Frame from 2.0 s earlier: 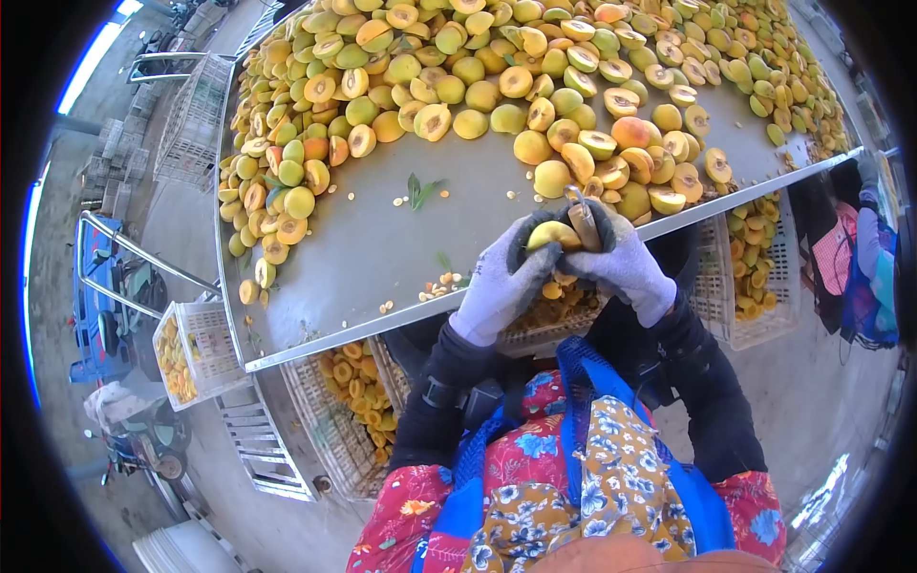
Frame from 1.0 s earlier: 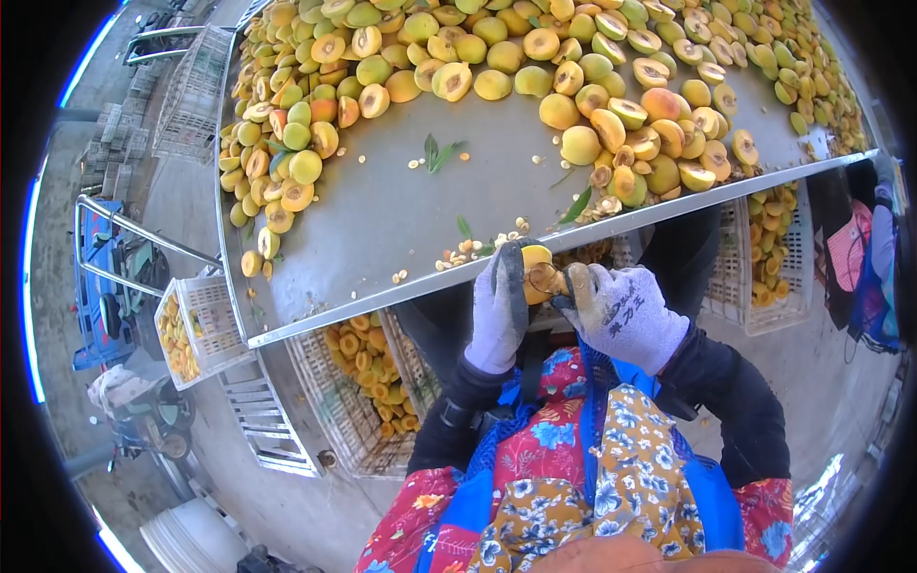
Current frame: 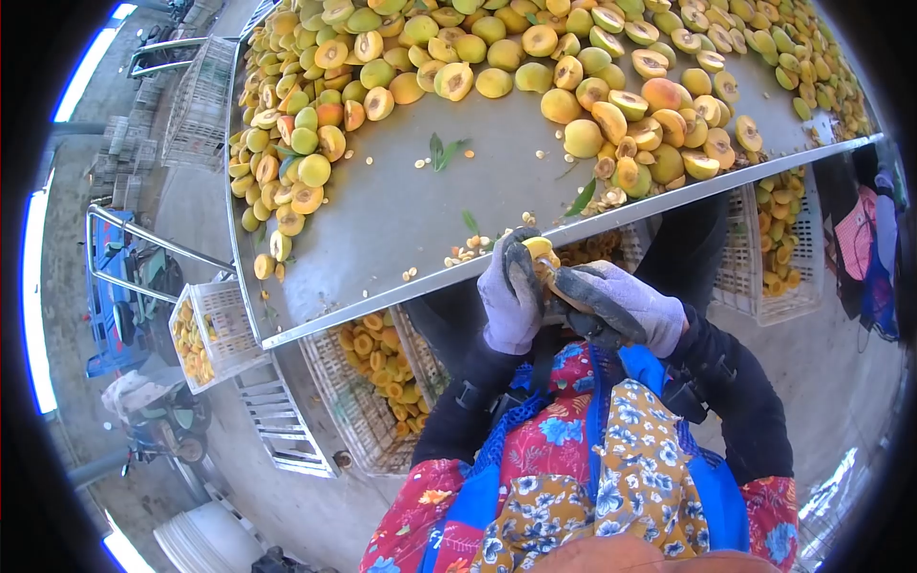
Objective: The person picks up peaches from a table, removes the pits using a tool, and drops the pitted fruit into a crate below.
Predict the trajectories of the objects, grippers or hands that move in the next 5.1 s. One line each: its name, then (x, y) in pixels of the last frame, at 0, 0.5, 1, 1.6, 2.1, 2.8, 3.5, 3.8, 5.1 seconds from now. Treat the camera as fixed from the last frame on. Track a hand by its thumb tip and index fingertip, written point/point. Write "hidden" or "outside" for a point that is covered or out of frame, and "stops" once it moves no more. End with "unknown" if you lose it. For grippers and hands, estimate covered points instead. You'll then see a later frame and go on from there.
wooden-handled pitting tool: (555, 281) (560, 282) (558, 281) (583, 294) (610, 279) (581, 285) (571, 297) (574, 316) (573, 323)
yellow peach half: (539, 258) (552, 263) (544, 274) (497, 299) hidden hidden hidden hidden hidden
round yellow peach half: (583, 138) (583, 138) (583, 138) (583, 138) (594, 134) (556, 272) (550, 287) (549, 304) (558, 317)
left hand: (522, 250)/(529, 232) (533, 250)/(545, 244) (533, 243)/(558, 247) (496, 310)/(488, 272) (593, 150)/(594, 123) (520, 241)/(559, 241) (522, 264)/(549, 260) (518, 291)/(539, 269) (537, 303)/(556, 293)
right hand: (563, 275)/(570, 316) (568, 278)/(570, 319) (557, 289)/(565, 316) (584, 316)/(577, 295) (598, 301)/(600, 283) (581, 311)/(598, 282) (567, 324)/(581, 308) (570, 339)/(590, 321) (572, 346)/(586, 325)

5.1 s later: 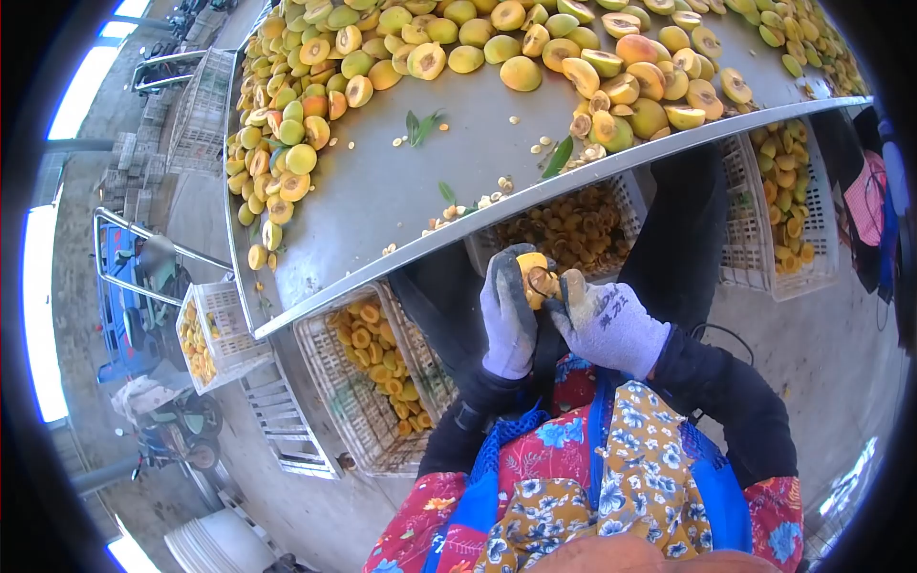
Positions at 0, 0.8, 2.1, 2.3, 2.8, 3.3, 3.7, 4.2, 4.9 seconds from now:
wooden-handled pitting tool: (553, 286) (558, 293) hidden hidden hidden hidden hidden (602, 230) (513, 10)
round yellow peach half: (534, 278) (541, 271) (560, 254) (598, 246) (585, 258) (572, 234) (582, 241) hidden hidden
large pointed peach half: (426, 62) (426, 62) (426, 62) (426, 62) (426, 62) (426, 62) (426, 62) (426, 62) (441, 85)
golden peach half: (520, 73) (520, 73) (520, 73) (520, 73) (520, 73) (520, 73) (520, 73) (520, 73) (518, 103)
left hand: (506, 261)/(531, 253) (520, 264)/(530, 250) (536, 255)/(546, 234) (571, 237)/(581, 231) (579, 226)/(579, 247) (554, 214)/(569, 239) (554, 239)/(573, 230) (357, 328)/(321, 323) (448, 94)/(433, 69)
right hand: (553, 312)/(569, 290) (555, 309)/(553, 311) (585, 274)/(580, 300) (598, 276)/(598, 299) (600, 270)/(600, 301) (589, 259)/(581, 284) (605, 263)/(606, 284) (591, 254)/(596, 238) (513, 27)/(509, 8)

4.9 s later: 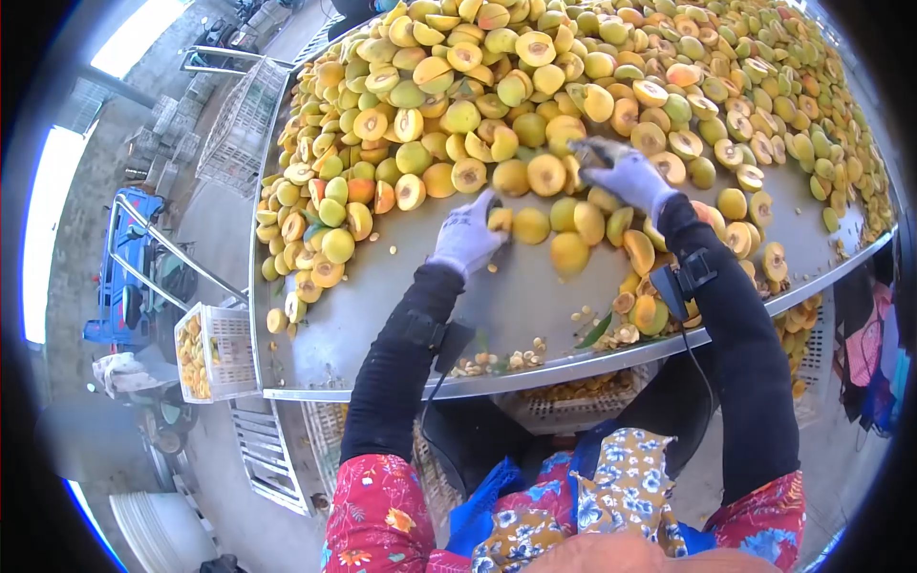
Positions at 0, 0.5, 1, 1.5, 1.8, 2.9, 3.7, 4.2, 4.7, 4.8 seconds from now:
wooden-handled pitting tool: (590, 152) (516, 375) (501, 482) (466, 510) (484, 497) (557, 433) (567, 452) (563, 452) (589, 428) (585, 422)
large pointed peach half: (499, 221) (463, 371) (482, 474) (478, 472) (523, 440) (562, 406) (563, 405) (565, 409) (500, 410) (465, 421)
yellow-green peach half: (566, 215) (555, 312) stops
golden peach half: (569, 254) (563, 294) (554, 340) stops
left hand: (504, 235)/(494, 199) (417, 360)/(454, 343) (440, 468)/(478, 456) (448, 475)/(460, 460) (501, 436)/(512, 427) (552, 392)/(558, 388) (541, 392)/(560, 388) (540, 394)/(567, 392) (462, 400)/(500, 390) (431, 415)/(458, 399)
right hand: (586, 176)/(586, 145) (516, 392)/(522, 352) (498, 500)/(519, 479) (470, 510)/(481, 529) (507, 482)/(508, 495) (566, 429)/(559, 460) (570, 430)/(563, 466) (572, 432)/(561, 468) (601, 413)/(580, 437) (592, 415)/(575, 422)

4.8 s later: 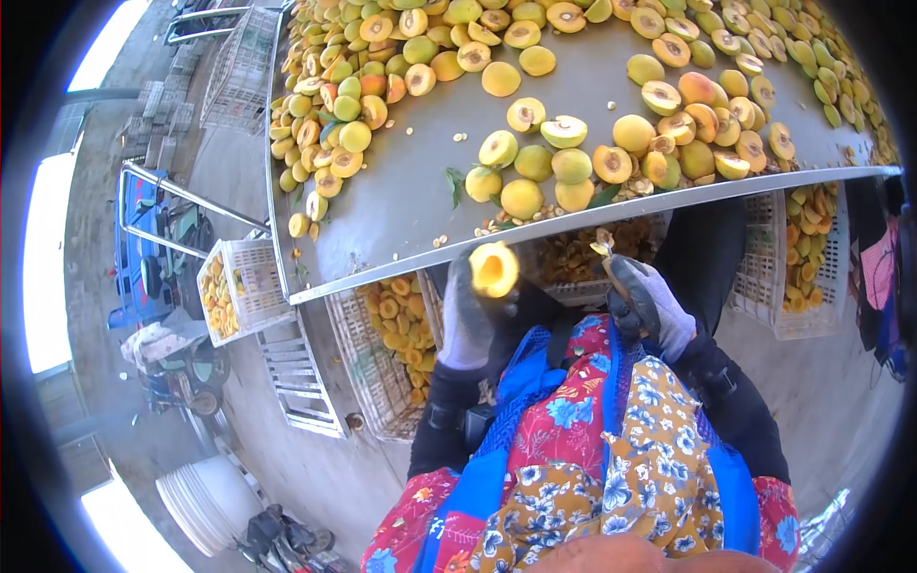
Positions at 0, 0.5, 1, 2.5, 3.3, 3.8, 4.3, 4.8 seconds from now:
wooden-handled pitting tool: (612, 266) (606, 269) (574, 259) (594, 275) (616, 288) (590, 254) (567, 265) (578, 275)
yellow peach half: (521, 199) (521, 192) (541, 240) (577, 248) hidden hidden hidden hidden
yellow-green peach half: (483, 183) (483, 183) (483, 183) (483, 183) (483, 183) (511, 206) (549, 252) (554, 242)
left hand: (459, 261)/(484, 249) (530, 200)/(504, 177) (531, 246)/(531, 212) (564, 232)/(584, 224) (409, 262)/(381, 249) (493, 204)/(506, 176) (526, 232)/(547, 216) (544, 240)/(551, 212)
right hand: (618, 256)/(602, 270) (608, 282)/(612, 270) (579, 279)/(590, 261) (599, 254)/(593, 293) (616, 266)/(602, 285) (597, 273)/(596, 258) (567, 291)/(585, 271) (581, 254)/(574, 290)

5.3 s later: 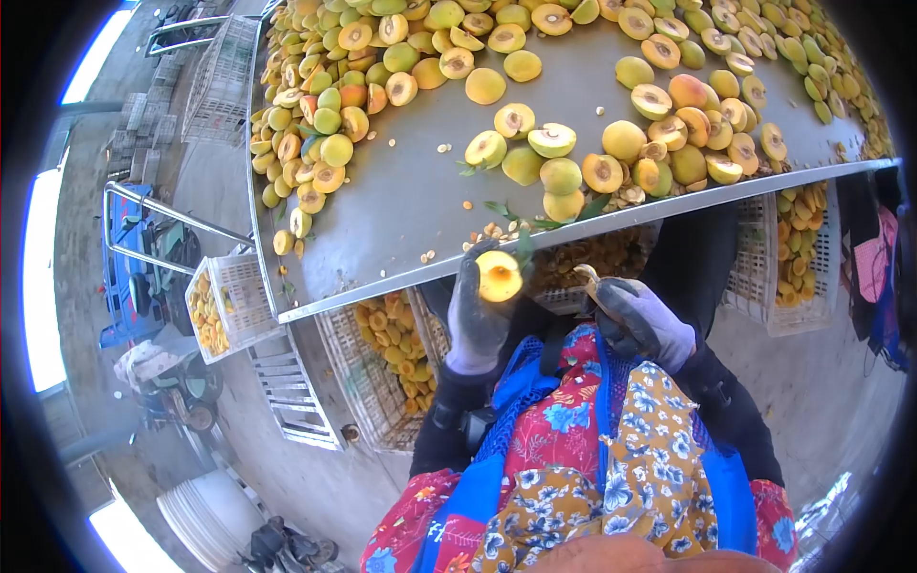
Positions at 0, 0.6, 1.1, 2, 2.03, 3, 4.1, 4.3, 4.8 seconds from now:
wooden-handled pitting tool: (596, 289) (615, 278) (626, 270) (568, 239) (569, 244) (585, 277) (597, 274) (621, 277) (614, 272)
pale green peach half: (486, 149) (492, 146) (421, 197) (333, 272) stops
yellow peach half: (514, 120) (514, 120) (514, 120) (546, 225) (549, 230) (575, 260) (575, 234) (552, 231) hidden
left hand: (472, 268)/(487, 245) (507, 160)/(488, 136) (333, 237)/(302, 229) (520, 209)/(544, 202) (520, 211)/(547, 207) (562, 238)/(565, 232) (533, 218)/(573, 212) (511, 221)/(554, 220) (514, 193)/(507, 151)
right hand: (603, 279)/(594, 304) (612, 296)/(612, 274) (628, 284)/(635, 270) (567, 266)/(590, 243) (567, 270)/(590, 247) (585, 278)/(584, 309) (608, 256)/(588, 288) (631, 262)/(610, 287) (609, 281)/(608, 269)

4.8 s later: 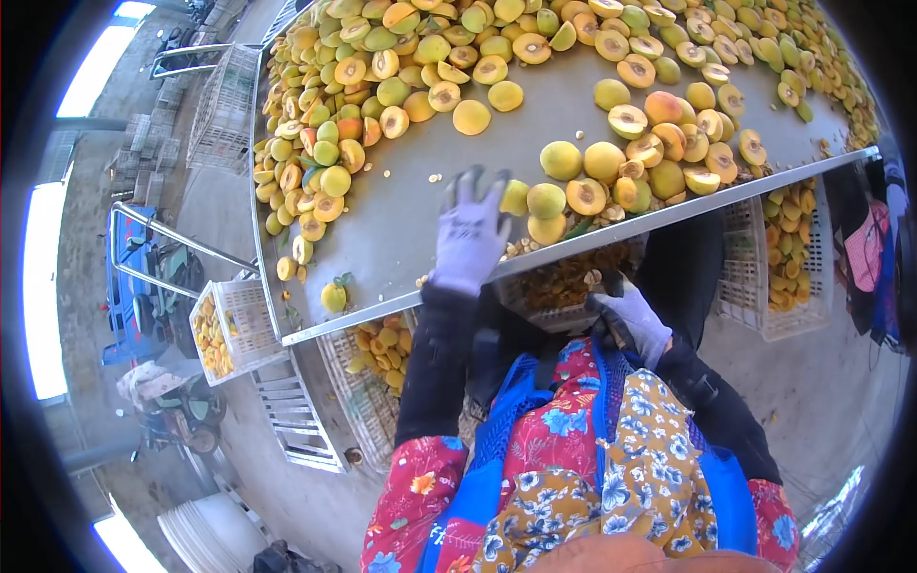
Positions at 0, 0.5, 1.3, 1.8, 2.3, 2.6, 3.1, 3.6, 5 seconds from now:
wooden-handled pitting tool: (598, 288) (592, 301) (570, 298) (566, 292) (578, 275) (564, 283) (576, 293) (570, 294) (577, 295)
green peach half: (514, 198) (521, 255) (549, 291) (554, 284) (541, 271) (549, 271) (543, 281) (549, 283) (566, 277)
left hand: (497, 218)/(489, 180) (518, 266)/(519, 230) (522, 268)/(553, 263) (535, 272)/(547, 264) (514, 252)/(546, 244) (532, 264)/(558, 254) (550, 309)/(540, 247) (565, 316)/(546, 254) (555, 268)/(556, 259)
right hand: (592, 297)/(592, 285) (599, 288)/(581, 304) (568, 322)/(581, 294) (567, 317)/(567, 314) (563, 298)/(579, 285) (555, 300)/(566, 274) (576, 312)/(590, 297) (568, 319)/(572, 312) (580, 294)/(578, 322)

